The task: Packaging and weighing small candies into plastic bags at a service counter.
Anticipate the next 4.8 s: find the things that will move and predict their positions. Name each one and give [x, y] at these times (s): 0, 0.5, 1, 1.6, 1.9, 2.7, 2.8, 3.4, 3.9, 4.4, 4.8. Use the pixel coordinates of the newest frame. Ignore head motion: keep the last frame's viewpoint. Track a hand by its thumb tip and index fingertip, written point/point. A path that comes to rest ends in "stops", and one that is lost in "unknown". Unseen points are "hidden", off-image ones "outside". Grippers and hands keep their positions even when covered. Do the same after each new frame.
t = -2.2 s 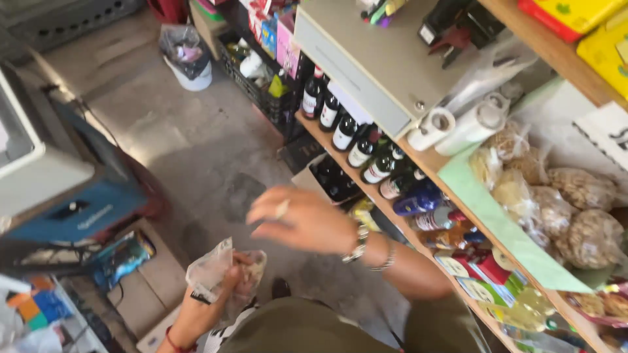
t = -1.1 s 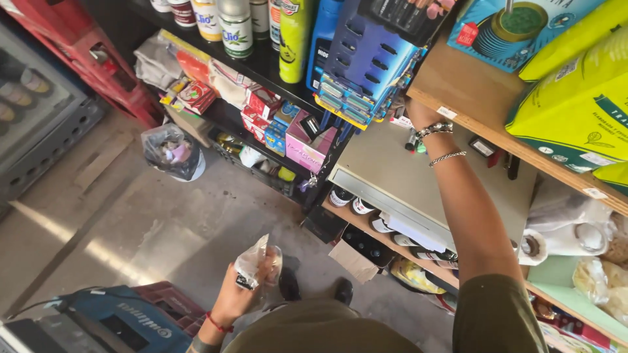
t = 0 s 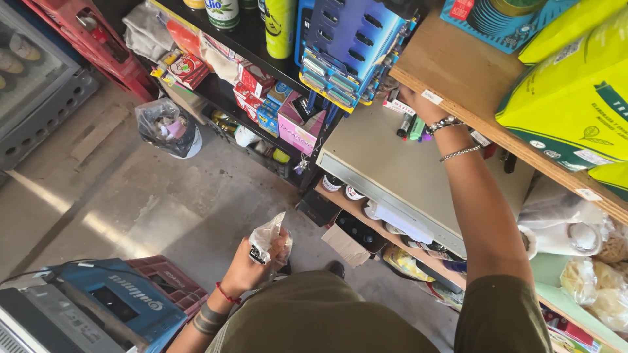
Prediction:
clear bag of small candies: [270, 242] [286, 244] [308, 243] [315, 241] [328, 245] [294, 308] [293, 317] outside outside outside outside
thin rubber band: hidden [419, 169] [432, 168] [432, 168] [432, 168] [432, 168] [432, 168] [432, 168] hidden hidden hidden
left hand: [282, 239]/[284, 246] [302, 244]/[305, 246] [326, 248]/[329, 243] [336, 246]/[338, 246] [339, 227]/[338, 249] [311, 283]/[296, 285] [318, 300]/[304, 301] outside outside outside outside
right hand: [402, 75]/[419, 62] [429, 168]/[429, 155] [461, 167]/[463, 152] [417, 269]/[412, 254] [397, 300]/[375, 302] [275, 282]/[254, 286] [280, 283]/[264, 279] outside outside outside outside

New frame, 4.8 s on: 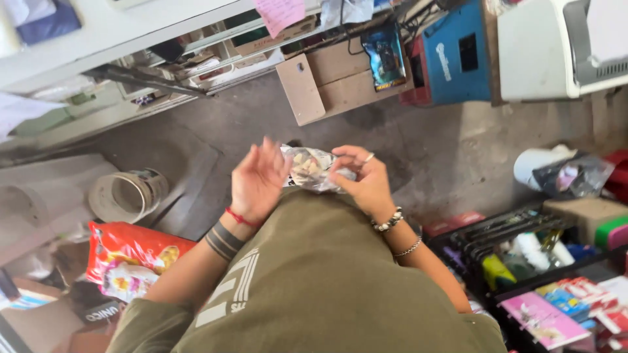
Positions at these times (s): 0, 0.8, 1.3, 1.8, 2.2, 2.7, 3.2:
clear bag of small candies: [312, 169] hidden hidden hidden outside outside [139, 318]
thin rubber band: hidden hidden [397, 211] [422, 193] [380, 225] hidden hidden
left hand: [261, 143]/[266, 139] [380, 193]/[387, 166] [376, 215]/[383, 184] [386, 209]/[371, 150] [378, 220]/[368, 158] [345, 234]/[367, 201] [264, 205]/[276, 203]
right hand: [326, 179]/[334, 151] [388, 167]/[385, 161] [446, 225]/[439, 228] [400, 218]/[400, 151] [375, 243]/[358, 205] [365, 263]/[351, 248] [287, 251]/[288, 223]

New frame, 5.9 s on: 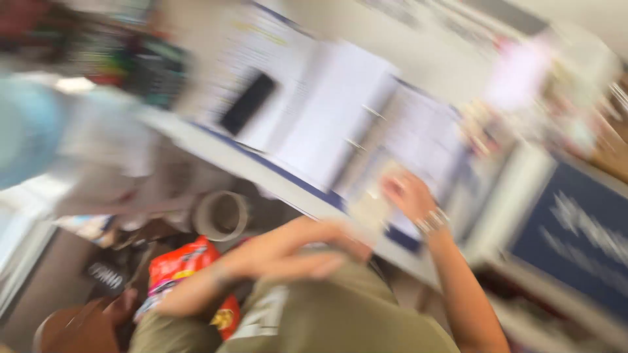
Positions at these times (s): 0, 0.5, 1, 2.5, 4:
stack of clear plastic bags: [373, 204] [373, 188] [372, 167] [389, 184] [394, 184]
single empty clear plastic bag: hidden hidden hidden [394, 228] [446, 206]
left hand: [331, 238]/[357, 218] [349, 204]/[355, 182] [383, 193]/[390, 171] [392, 223]/[384, 217] [400, 211]/[382, 166]

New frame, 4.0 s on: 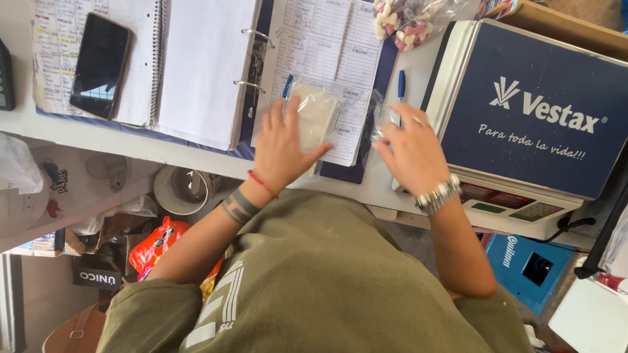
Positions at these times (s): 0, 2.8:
stack of clear plastic bags: [312, 118] [41, 9]
left hand: [333, 144]/[297, 98] [192, 75]/[185, 54]
right hand: [371, 143]/[383, 139] outside

